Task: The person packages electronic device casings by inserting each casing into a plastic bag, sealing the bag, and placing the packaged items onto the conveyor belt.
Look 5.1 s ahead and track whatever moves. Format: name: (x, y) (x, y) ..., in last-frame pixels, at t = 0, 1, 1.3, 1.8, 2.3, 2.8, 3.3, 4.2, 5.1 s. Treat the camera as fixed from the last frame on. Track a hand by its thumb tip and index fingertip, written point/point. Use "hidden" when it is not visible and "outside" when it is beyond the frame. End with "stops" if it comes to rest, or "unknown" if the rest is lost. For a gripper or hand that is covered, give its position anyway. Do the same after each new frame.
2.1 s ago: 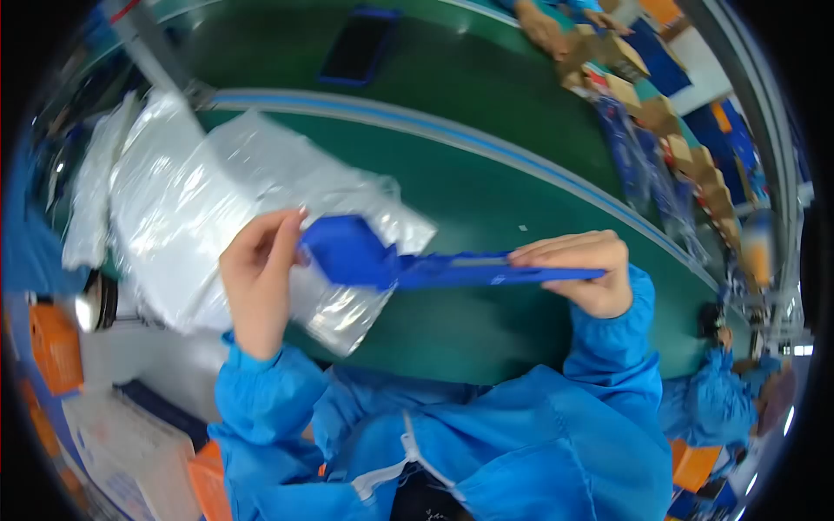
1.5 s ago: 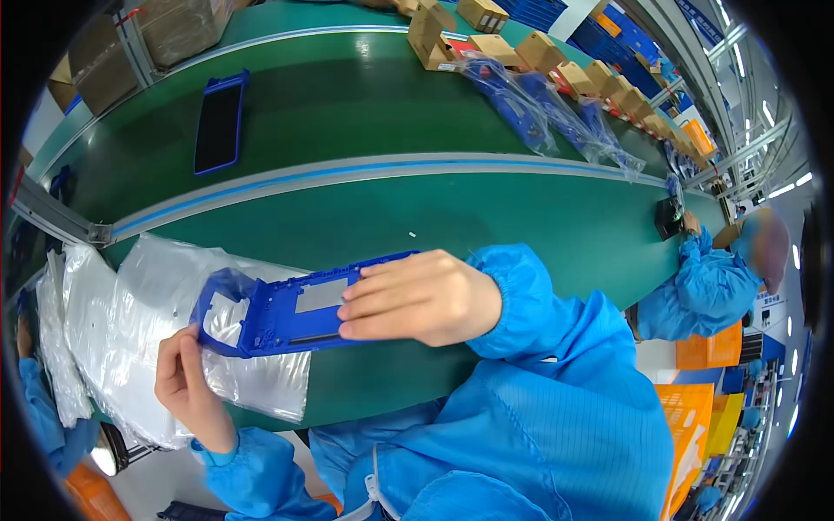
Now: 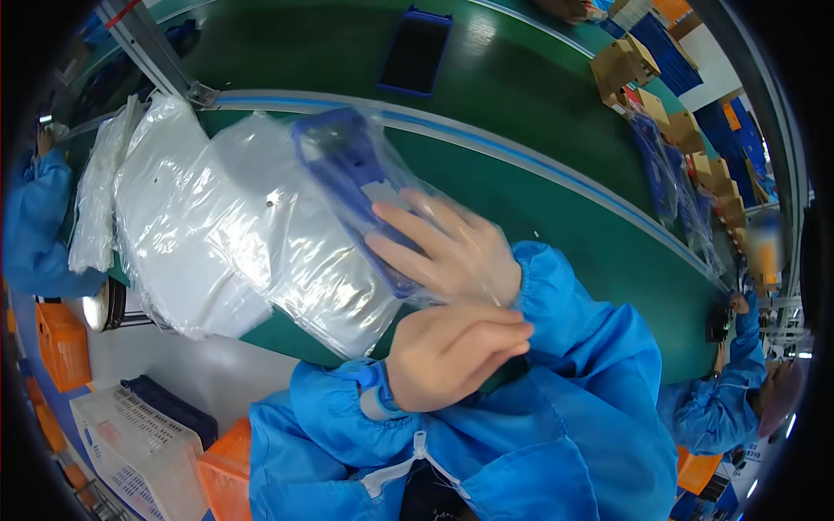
blue device casing: (365, 198) (485, 98) (546, 90) (557, 112) stops
blue device casing: (416, 52) (416, 52) (416, 52) (416, 52) (416, 52) (416, 52) (447, 60) (262, 200) (294, 198)
clear plastic bag: (384, 208) (486, 120) (548, 100) (560, 118) stops
clear plastic bag: hidden (304, 211) (304, 211) (304, 211) (304, 211) (279, 189) (256, 211) (257, 232) (249, 231)
left hand: (520, 341)/(520, 328) (386, 275)/(407, 244) (360, 257)/(362, 220) (345, 258)/(347, 234) (372, 279)/(358, 234) (358, 265)/(355, 244) (303, 264)/(301, 261) (300, 257)/(301, 252) (278, 257)/(283, 234)
right hand: (409, 260)/(384, 229) (514, 179)/(494, 143) (562, 138)/(549, 109) (644, 177)/(664, 163) (654, 211)/(660, 200) (587, 92)/(590, 87) (466, 65)/(468, 60) (425, 232)/(399, 168) (441, 228)/(425, 176)

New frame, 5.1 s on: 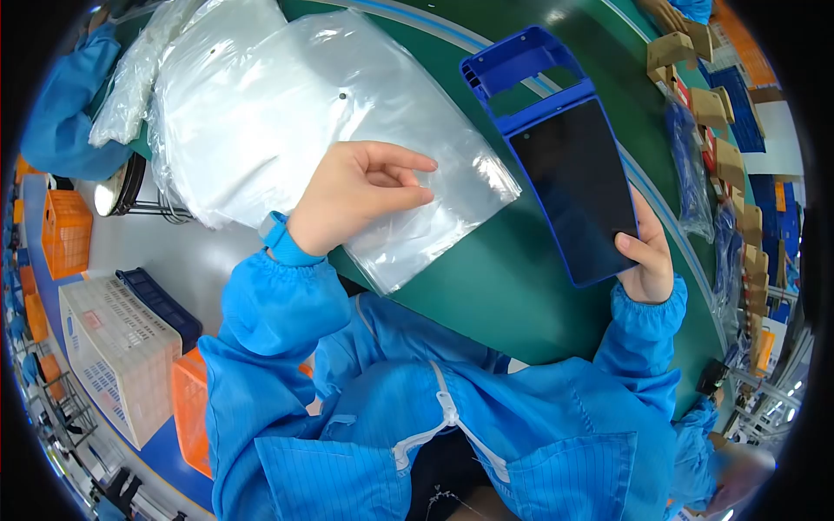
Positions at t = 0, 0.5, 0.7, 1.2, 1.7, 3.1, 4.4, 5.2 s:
blue device casing: (558, 156) (494, 214) (515, 219) (553, 177) (450, 177) (410, 17) (606, 71) (606, 71)
clear plastic bag: (384, 150) (370, 149) (374, 146) (366, 144) (346, 144) (433, 39) (609, 75) (609, 75)
clear plastic bag: hidden hidden hidden hidden hidden (347, 108) (301, 89) (297, 73)
left hand: (424, 198)/(431, 169) (395, 170)/(407, 143) (386, 138)/(401, 116) (397, 190)/(399, 153) (356, 173)/(360, 90) (474, 259)/(514, 247) (341, 149)/(345, 148) (313, 125)/(317, 122)
right hand: (620, 243)/(605, 176) (592, 280)/(568, 227) (606, 282)/(586, 230) (631, 271)/(617, 204) (577, 263)/(559, 212) (462, 108)/(447, 70) (346, 138)/(355, 162) outside

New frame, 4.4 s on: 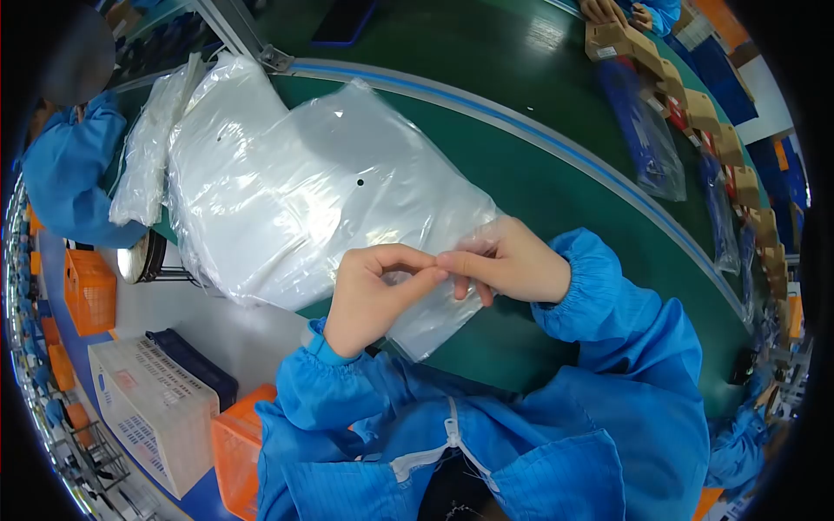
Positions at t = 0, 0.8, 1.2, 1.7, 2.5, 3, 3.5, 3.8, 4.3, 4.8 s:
blue device casing: (345, 18) (345, 18) (372, 1) (453, 44) (511, 239) (450, 249) (403, 238) (365, 199) (435, 80) (529, 72)
clear plastic bag: (391, 215) (375, 187) (372, 192) (387, 215) (372, 216) (352, 214) (325, 206) (339, 199) (441, 105) (533, 74)
left hand: (433, 273)/(434, 268) (395, 242)/(397, 236) (395, 237)/(398, 231) (378, 220)/(384, 216) (392, 238)/(401, 220) (402, 214)/(395, 208) (377, 179)/(374, 171) (456, 248)/(461, 238) (436, 278)/(437, 255) (399, 259)/(395, 241)
right hand: (442, 266)/(448, 284) (363, 40)/(397, 40) (383, 12)/(392, 5) (625, 63)/(588, 44) (638, 239)/(620, 210) (533, 319)/(518, 314) (487, 310)/(464, 300) (470, 292)/(446, 278) (484, 152)/(457, 125) (576, 129)/(563, 103)

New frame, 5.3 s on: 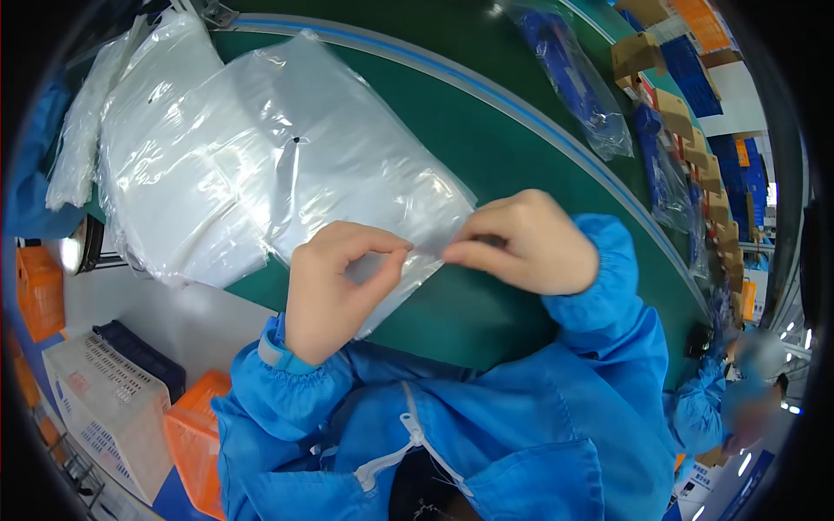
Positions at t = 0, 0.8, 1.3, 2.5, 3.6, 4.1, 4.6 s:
blue device casing: hidden outside outside outside (408, 215) (334, 164) (429, 15)
clear plastic bag: (358, 182) (323, 152) (314, 149) (334, 156) (298, 156) (348, 157) (432, 23)
left hand: (390, 256)/(399, 246) (345, 233)/(348, 235) (363, 246)/(372, 223) (342, 206)/(306, 149) (275, 156)/(284, 135) (445, 297)/(483, 264) (346, 219)/(342, 180)
right hand: (451, 260)/(468, 252) (362, 46)/(365, 61) outside outside (489, 298)/(453, 289) (397, 247)/(360, 234) (462, 49)/(439, 26)

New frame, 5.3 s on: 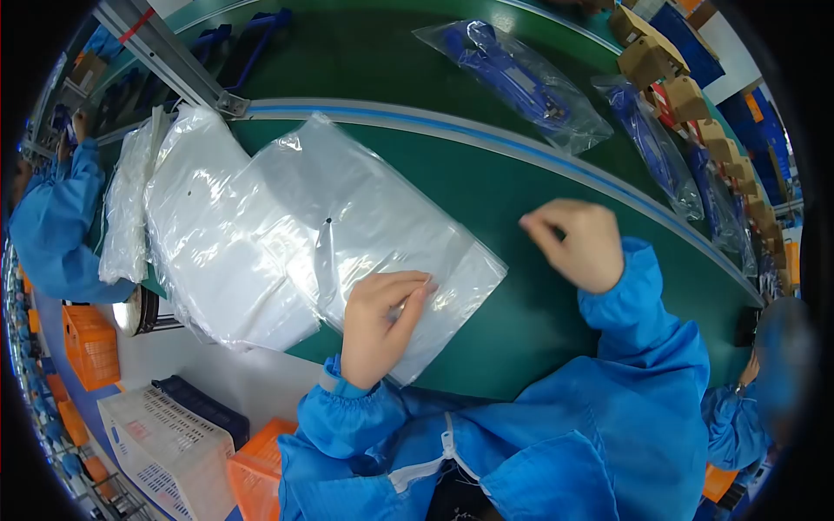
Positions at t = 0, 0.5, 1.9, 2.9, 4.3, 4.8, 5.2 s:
blue device casing: hidden hidden hidden hidden (279, 43) (319, 13) (276, 221)
clear plastic bag: (378, 241) (361, 241) (385, 247) (344, 232) (276, 197) (305, 231) (335, 272)
left hand: (424, 291)/(428, 286) (374, 267)/(382, 264) (343, 254)/(342, 255) (317, 261)/(316, 262) (356, 263)/(360, 252) (341, 258)/(349, 249) (287, 235)/(300, 206)
right hand: (528, 225)/(536, 226) (439, 290)/(451, 298) (438, 257)/(433, 255) unknown

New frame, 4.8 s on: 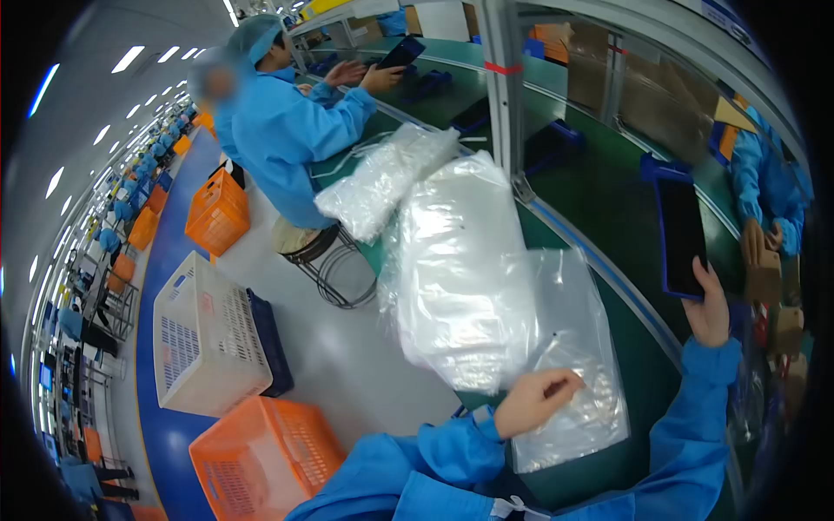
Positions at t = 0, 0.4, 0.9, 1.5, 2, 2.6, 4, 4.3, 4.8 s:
blue device casing: (678, 232) (648, 381) (619, 463) (635, 377) (702, 302) stops
blue device casing: hidden hidden hidden (577, 178) (577, 178) (577, 178) (577, 178) (577, 178) (631, 223)
clear plastic bag: (567, 358) (576, 401) (561, 380) (626, 375) (698, 301) stops
clear plastic bag: hidden hidden hidden hidden (574, 354) (570, 347) (546, 322) (546, 326) (561, 342)
left hand: (568, 390)/(574, 387) (582, 363)/(590, 346) (593, 375)/(600, 344) (622, 496)/(654, 465) (561, 429)/(573, 412) (552, 378)/(552, 370) (546, 384)/(566, 371) (546, 382)/(565, 369) (539, 374)/(568, 361)
right hand: (697, 258)/(686, 242) (670, 455)/(684, 419) (663, 476)/(663, 473) (601, 415)/(603, 387) (692, 341)/(693, 315) (671, 482)/(621, 399) (574, 205)/(597, 208) (568, 197)/(586, 205) (665, 231)/(656, 223)

